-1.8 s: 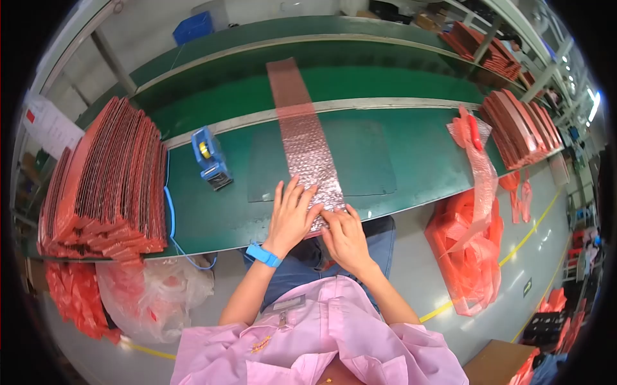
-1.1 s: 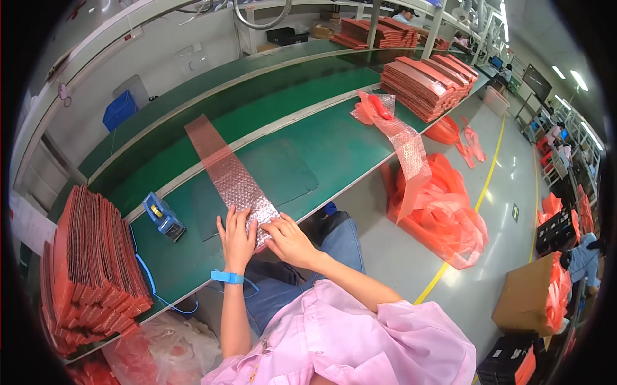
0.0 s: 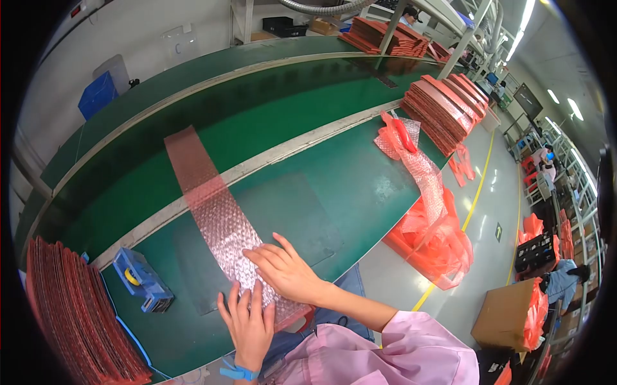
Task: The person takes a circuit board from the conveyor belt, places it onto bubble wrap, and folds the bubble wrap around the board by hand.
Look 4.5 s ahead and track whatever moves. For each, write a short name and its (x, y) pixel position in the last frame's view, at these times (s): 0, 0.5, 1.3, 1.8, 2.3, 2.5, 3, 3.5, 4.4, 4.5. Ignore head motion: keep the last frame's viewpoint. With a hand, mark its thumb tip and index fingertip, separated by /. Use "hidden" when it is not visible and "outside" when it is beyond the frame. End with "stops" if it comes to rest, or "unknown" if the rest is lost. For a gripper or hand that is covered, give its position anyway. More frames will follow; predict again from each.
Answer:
left hand: (269, 306)/(259, 284) (244, 290)/(237, 267) (241, 267)/(237, 246) (250, 274)/(245, 255) (258, 282)/(256, 268) (258, 281)/(256, 267) (259, 278)/(253, 262) stops
right hand: (261, 269)/(250, 251) (273, 289)/(261, 274) (266, 275)/(253, 257) (261, 261)/(249, 242) (260, 259)/(248, 241) (259, 259)/(249, 240) (263, 264)/(248, 245) (268, 255)/(255, 234) (340, 103)/(333, 106) (351, 94)/(344, 97)

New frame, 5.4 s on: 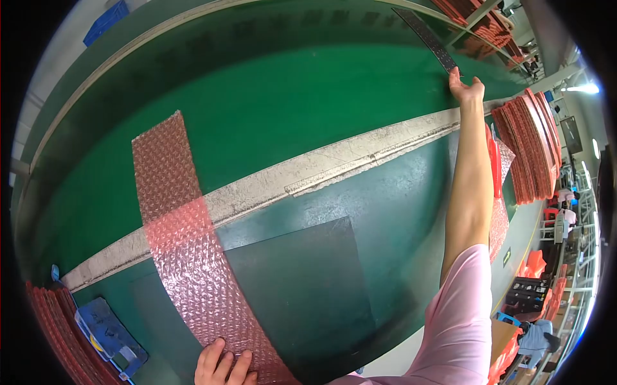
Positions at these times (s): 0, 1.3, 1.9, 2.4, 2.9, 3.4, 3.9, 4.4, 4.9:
pink bubble wrap strip: (193, 265) (192, 263) (209, 303) (232, 349) (226, 344) (219, 340) (212, 344) (228, 328) (231, 327)
long black circuit board: (427, 38) (399, 32) hidden (131, 374) (122, 352) (113, 347) (102, 367) (112, 301) (104, 313)
left hand: (250, 369)/(245, 353) (256, 375)/(248, 356) (257, 364)/(241, 356) (256, 367)/(228, 362) (252, 367)/(214, 351) (252, 368)/(210, 348) (257, 375)/(205, 350) (251, 363)/(200, 337) (252, 360)/(203, 336)
right hand: (473, 77)/(456, 74) (429, 53)/(423, 64) (302, 300)/(284, 256) (231, 343)/(224, 315) (225, 327)/(223, 303) (220, 311)/(227, 301) (219, 298)/(228, 287) (112, 140)/(130, 133) (114, 145)/(138, 146)

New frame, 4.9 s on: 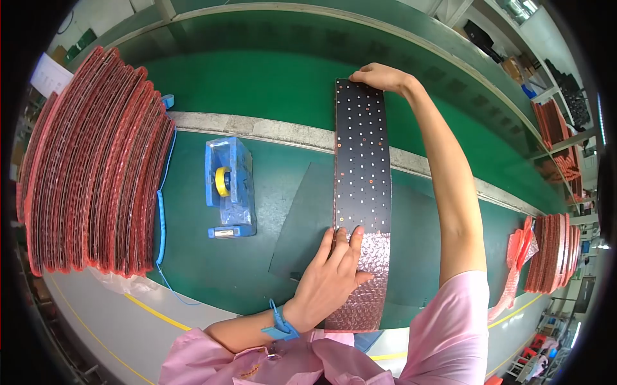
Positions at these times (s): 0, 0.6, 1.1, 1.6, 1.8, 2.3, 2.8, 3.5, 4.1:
pink bubble wrap strip: (368, 240) (383, 244) (370, 259) (353, 256) (352, 258) (359, 251) (369, 229) (369, 227) (370, 251)
long black circuit board: (362, 154) (442, 133) (382, 253) (364, 230) (362, 229) (369, 223) (380, 204) (378, 201) (387, 224)
left hand: (366, 273)/(358, 232) (377, 234)/(371, 194) (351, 325)/(362, 306) (332, 324)/(338, 310) (326, 319)/(334, 305) (330, 290)/(346, 279) (327, 292)/(340, 279) (329, 290)/(342, 283) (335, 288)/(338, 285)
right hand: (350, 75)/(357, 90) (526, 85)/(520, 91) (366, 309)/(361, 306) (337, 280)/(335, 271) (337, 283)/(336, 271) (361, 290)/(369, 263) (351, 294)/(358, 272) (354, 292)/(358, 273) (362, 292)/(367, 282)

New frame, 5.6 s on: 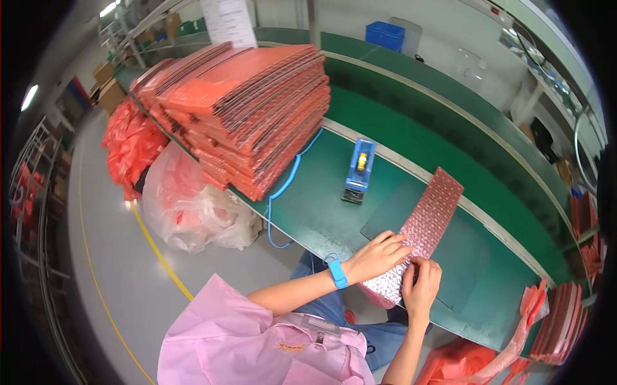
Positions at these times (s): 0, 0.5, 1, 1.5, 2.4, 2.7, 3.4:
pink bubble wrap strip: (419, 234) (417, 237) (414, 241) (408, 239) (410, 236) (414, 236) (430, 237)
long black circuit board: (431, 212) (429, 213) (425, 218) (419, 214) (421, 212) (426, 213) (443, 219)
right hand: (411, 269)/(415, 261) (415, 269)/(417, 261) (419, 272)/(421, 263) (401, 258)/(404, 246) (405, 256)/(408, 242) (412, 271)/(416, 258) (416, 269)/(423, 260)

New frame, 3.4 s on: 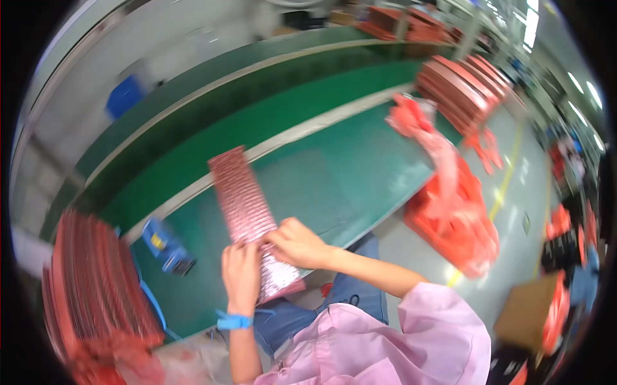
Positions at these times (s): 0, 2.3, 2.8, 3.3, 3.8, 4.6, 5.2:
long black circuit board: (241, 196) (248, 196) (246, 195) (249, 194) (254, 196) (237, 196) (225, 203)

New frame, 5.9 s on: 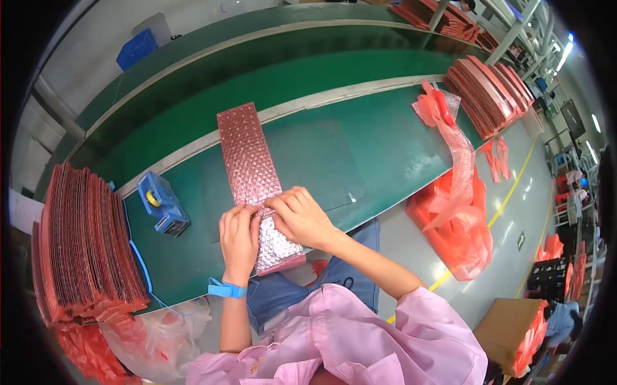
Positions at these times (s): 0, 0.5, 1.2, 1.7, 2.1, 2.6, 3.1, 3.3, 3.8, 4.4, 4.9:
pink bubble wrap strip: (255, 185) (257, 182) (261, 183) (262, 187) (259, 187) (262, 184) (248, 184) (246, 189) (245, 190) (245, 192) (246, 195)
long black circuit board: (247, 155) (250, 153) (258, 154) (261, 156) (258, 156) (257, 153) (237, 159) (231, 165) (230, 166) (229, 170) (231, 173)

